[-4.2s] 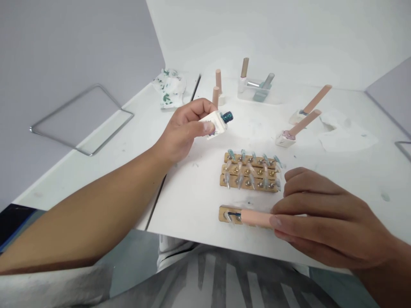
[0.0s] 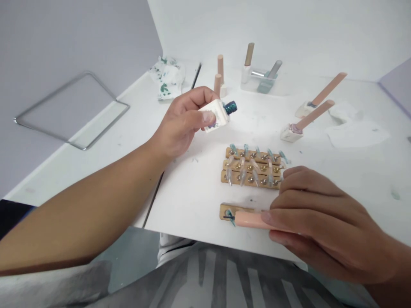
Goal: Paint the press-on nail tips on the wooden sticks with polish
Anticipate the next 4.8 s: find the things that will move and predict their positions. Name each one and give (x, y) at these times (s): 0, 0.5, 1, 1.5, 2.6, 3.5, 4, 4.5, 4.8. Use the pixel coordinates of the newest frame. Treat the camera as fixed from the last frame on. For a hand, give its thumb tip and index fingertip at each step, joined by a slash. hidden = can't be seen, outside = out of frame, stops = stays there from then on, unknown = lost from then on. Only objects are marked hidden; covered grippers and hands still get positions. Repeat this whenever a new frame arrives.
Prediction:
polish brush with long peach cap: (256, 220) (255, 218) (258, 216) (258, 215) (264, 233) (261, 229) (259, 231) (263, 235) (265, 238)
right hand: (275, 226)/(263, 221) (274, 222)/(262, 218) (276, 220)/(266, 218) (276, 221)/(264, 217) (283, 236)/(271, 237) (279, 235)/(277, 241) (277, 239)/(272, 239) unknown

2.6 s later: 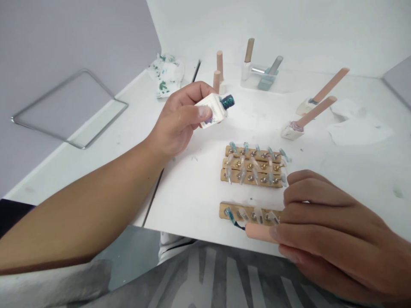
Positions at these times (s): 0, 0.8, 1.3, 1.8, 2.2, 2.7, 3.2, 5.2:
polish brush with long peach cap: (264, 233) (261, 228) (259, 231) (262, 235) (265, 237) (262, 244) (254, 239) (253, 241)

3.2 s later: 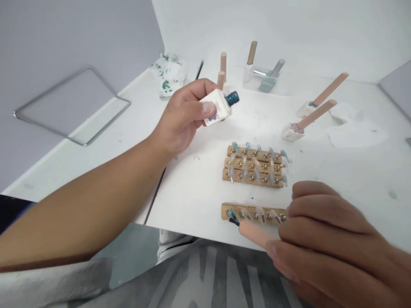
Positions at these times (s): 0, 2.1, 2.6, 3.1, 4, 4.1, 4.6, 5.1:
white square bottle of teal nail polish: (218, 106) (218, 105) (218, 103) (217, 104) (212, 100) (210, 96) (180, 200) (199, 215)
polish brush with long peach cap: (258, 235) (256, 238) (260, 234) (267, 235) (283, 237) (292, 240) (358, 245) (306, 221)
left hand: (216, 112)/(216, 106) (217, 110)/(214, 107) (219, 105)/(213, 106) (215, 108)/(214, 105) (216, 107)/(213, 101) (210, 91)/(209, 91) (185, 214)/(177, 187) (202, 232)/(202, 206)
right hand: (279, 238)/(273, 247) (273, 248)/(270, 251) (275, 241)/(273, 246) unknown

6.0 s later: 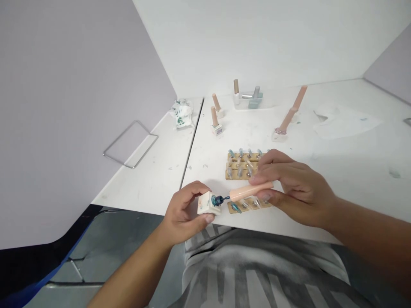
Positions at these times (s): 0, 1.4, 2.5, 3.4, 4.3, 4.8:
polish brush with long peach cap: (249, 190) (256, 186) (263, 190) (270, 197) (262, 192) (262, 191)
right hand: (258, 192)/(251, 184) (263, 184)/(259, 182) (267, 184)/(271, 192) (274, 188)/(281, 201) (266, 187)/(269, 196) (267, 187)/(269, 194)

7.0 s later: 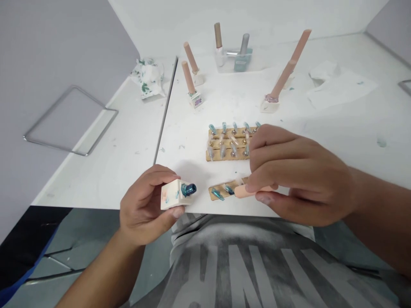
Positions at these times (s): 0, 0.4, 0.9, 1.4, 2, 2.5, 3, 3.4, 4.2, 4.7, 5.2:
polish brush with long peach cap: (253, 189) (251, 189) (248, 193) (248, 187) (252, 188) (246, 181) (240, 184) (248, 182) (242, 182) (243, 178) (246, 175)
right hand: (261, 187)/(263, 201) (259, 188)/(264, 202) (251, 192)/(258, 199) (245, 187)/(257, 188) (250, 187)/(258, 191) (239, 181)/(258, 182) (238, 184)/(254, 183) (243, 181)/(256, 184) (237, 184)/(251, 184) (239, 176)/(255, 179) (242, 172)/(258, 179)

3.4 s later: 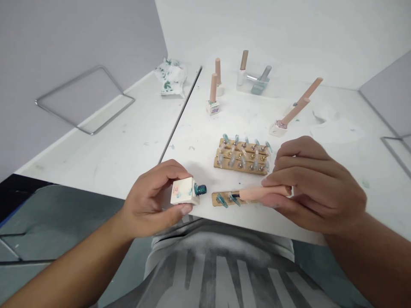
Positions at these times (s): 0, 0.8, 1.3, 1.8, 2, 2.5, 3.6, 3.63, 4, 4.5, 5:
polish brush with long peach cap: (263, 192) (255, 192) (257, 188) (261, 186) (259, 193) (260, 196) (273, 197) (273, 197) (273, 197) (259, 208) (250, 210)
right hand: (260, 191)/(269, 196) (253, 193)/(263, 195) (255, 186)/(267, 192) (259, 183)/(270, 192) (256, 191)/(268, 197) (257, 192)/(270, 198) (266, 190)/(285, 201) (265, 191)/(285, 201) (269, 193)/(289, 202) (257, 212)/(265, 210) (259, 214)/(261, 217)

